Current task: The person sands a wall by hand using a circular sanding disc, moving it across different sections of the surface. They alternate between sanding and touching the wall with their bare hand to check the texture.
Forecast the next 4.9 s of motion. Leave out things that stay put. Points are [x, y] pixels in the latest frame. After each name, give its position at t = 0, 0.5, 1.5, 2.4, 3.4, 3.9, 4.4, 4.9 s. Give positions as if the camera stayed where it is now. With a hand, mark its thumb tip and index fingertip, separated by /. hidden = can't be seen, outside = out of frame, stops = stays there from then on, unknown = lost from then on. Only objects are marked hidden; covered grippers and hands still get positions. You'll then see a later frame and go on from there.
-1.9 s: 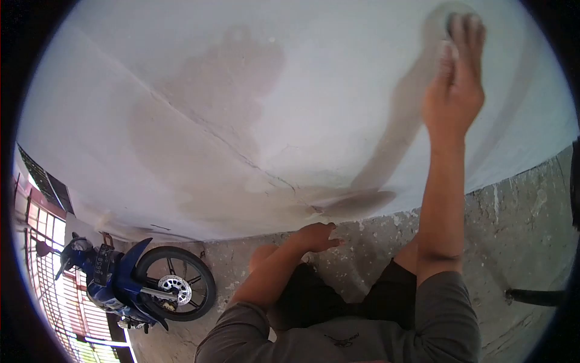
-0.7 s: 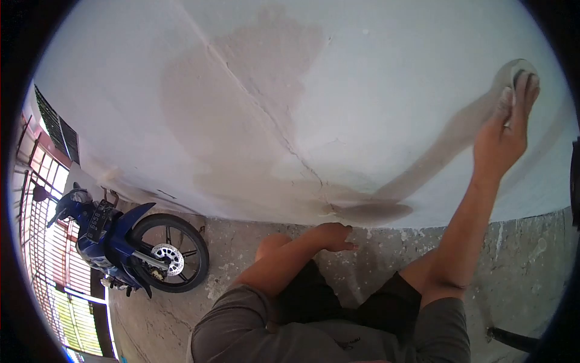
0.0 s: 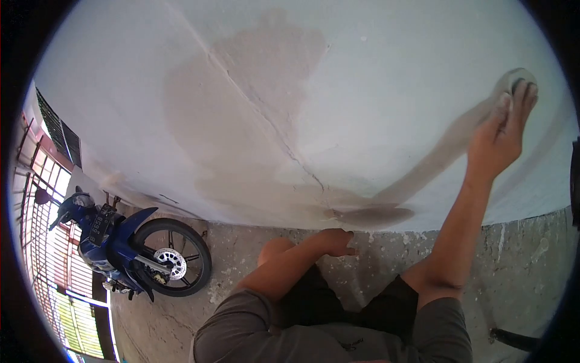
round grey sanding disc: [517, 87] [490, 71] [480, 77] [520, 88] [506, 80] [479, 75] [503, 83] [464, 78]
right hand: [503, 97]/[517, 75] [486, 95]/[499, 67] [472, 95]/[486, 68] [497, 96]/[511, 74] [478, 92]/[493, 68] [472, 95]/[482, 66] [477, 98]/[492, 72] [450, 97]/[462, 67]

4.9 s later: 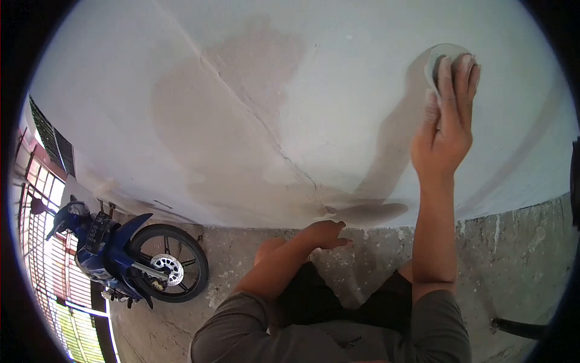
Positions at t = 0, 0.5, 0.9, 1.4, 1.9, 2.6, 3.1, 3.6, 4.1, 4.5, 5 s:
round grey sanding disc: [449, 71] [486, 71] [475, 66] [480, 70] [463, 68] [477, 66] [472, 76] [503, 81] [482, 75] [472, 70] [508, 82]
left hand: [350, 244]/[341, 226] [352, 245]/[343, 226] [351, 247]/[342, 228] [352, 247]/[342, 228] [353, 248]/[343, 229] [355, 253]/[347, 233] [355, 252]/[348, 233] [353, 251]/[344, 233] [353, 254]/[344, 235] [354, 256]/[345, 237] [355, 257]/[348, 237]
right hand: [436, 90]/[447, 60] [463, 88]/[475, 61] [453, 88]/[464, 59] [466, 89]/[476, 61] [453, 90]/[461, 60] [452, 85]/[464, 57] [458, 89]/[473, 63] [486, 90]/[497, 67] [474, 89]/[485, 65] [469, 87]/[478, 61] [484, 90]/[497, 66]

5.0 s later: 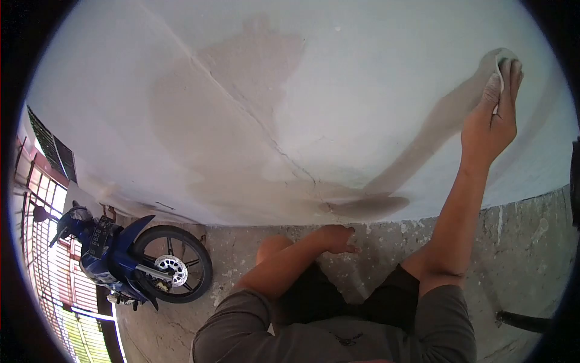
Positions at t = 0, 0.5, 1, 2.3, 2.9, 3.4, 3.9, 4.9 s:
round grey sanding disc: [506, 69] [471, 61] [487, 64] [497, 69] [455, 60] [421, 68] [534, 92] [526, 87]
right hand: [481, 78]/[493, 54] [459, 76]/[471, 51] [462, 76]/[476, 52] [474, 80]/[486, 55] [448, 78]/[458, 51] [416, 85]/[418, 51] [526, 95]/[533, 85] [520, 93]/[527, 79]

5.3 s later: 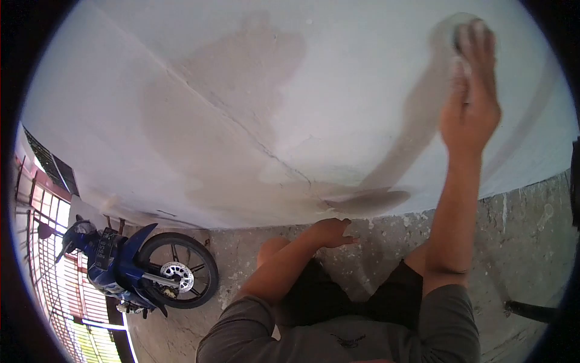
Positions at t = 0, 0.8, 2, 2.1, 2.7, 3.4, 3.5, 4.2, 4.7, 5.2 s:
round grey sanding disc: [468, 38] [515, 57] [454, 42] [496, 48] [475, 57] [465, 63] [462, 64] [452, 71] [516, 97] [494, 66]
left hand: [356, 242]/[346, 223] [355, 241]/[344, 224] [361, 242]/[351, 224] [360, 243]/[351, 224] [359, 244]/[350, 227] [337, 248]/[328, 229] [325, 252]/[315, 237] [378, 252]/[367, 230] [353, 252]/[346, 232] [367, 246]/[356, 232]
right hand: [458, 66]/[462, 33] [500, 67]/[506, 46] [445, 62]/[455, 33] [472, 61]/[479, 35] [473, 61]/[476, 38] [469, 70]/[476, 35] [467, 77]/[472, 37] [445, 73]/[444, 58] [505, 103]/[516, 83] [484, 81]/[489, 58]

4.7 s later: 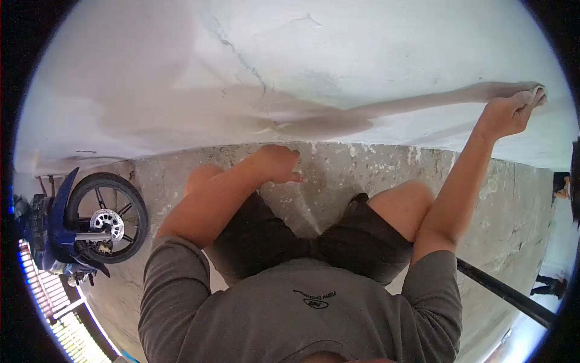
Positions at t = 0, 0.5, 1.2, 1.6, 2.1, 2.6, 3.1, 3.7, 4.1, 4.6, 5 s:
round grey sanding disc: [537, 94] [529, 58] hidden hidden [479, 60] [434, 57] [441, 48] [409, 42] [427, 51] [484, 128] [482, 130]
left hand: [305, 183]/[294, 157] [321, 176]/[306, 158] [339, 167]/[321, 147] [347, 164]/[330, 144] [323, 182]/[308, 166] [325, 180]/[312, 160] [319, 182]/[308, 156] [321, 184]/[307, 161] [319, 181]/[309, 153] stops
right hand: [528, 92]/[538, 84] [515, 61]/[527, 50] [484, 34]/[514, 19] [454, 67]/[479, 35] [457, 70]/[470, 53] [434, 68]/[450, 45] [407, 58]/[420, 28] [385, 58]/[394, 28] [414, 68]/[431, 36] [494, 127]/[489, 118] [491, 129]/[485, 121]

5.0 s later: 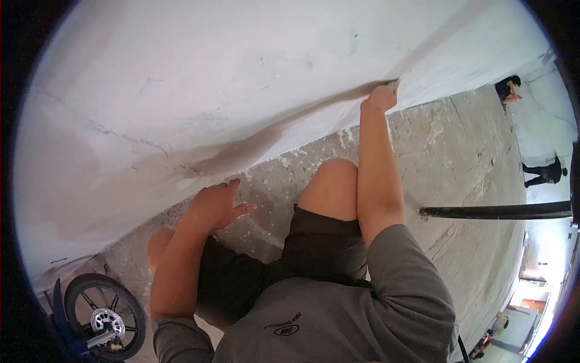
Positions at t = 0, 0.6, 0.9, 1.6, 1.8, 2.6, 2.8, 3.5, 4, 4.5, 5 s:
round grey sanding disc: [394, 83] [405, 72] [388, 90] [391, 87] [401, 78] [409, 65] [412, 59] [374, 44] [388, 42] [405, 59] [410, 55]
left hand: [251, 209]/[233, 183] [249, 209]/[233, 180] [249, 209]/[233, 181] [245, 204]/[230, 180] [250, 208]/[234, 184] [250, 209]/[235, 182] [253, 209]/[237, 181] [249, 222]/[231, 196] [234, 230]/[217, 203] [249, 215]/[235, 186] [257, 211]/[244, 187]
right hand: [402, 78]/[394, 74] [400, 74]/[391, 72] [392, 87]/[383, 85] [397, 85]/[388, 82] [405, 78]/[395, 75] [408, 65]/[409, 60] [410, 58]/[412, 52] [359, 54]/[370, 36] [374, 48]/[387, 37] [398, 59]/[405, 54] [404, 56]/[409, 52]

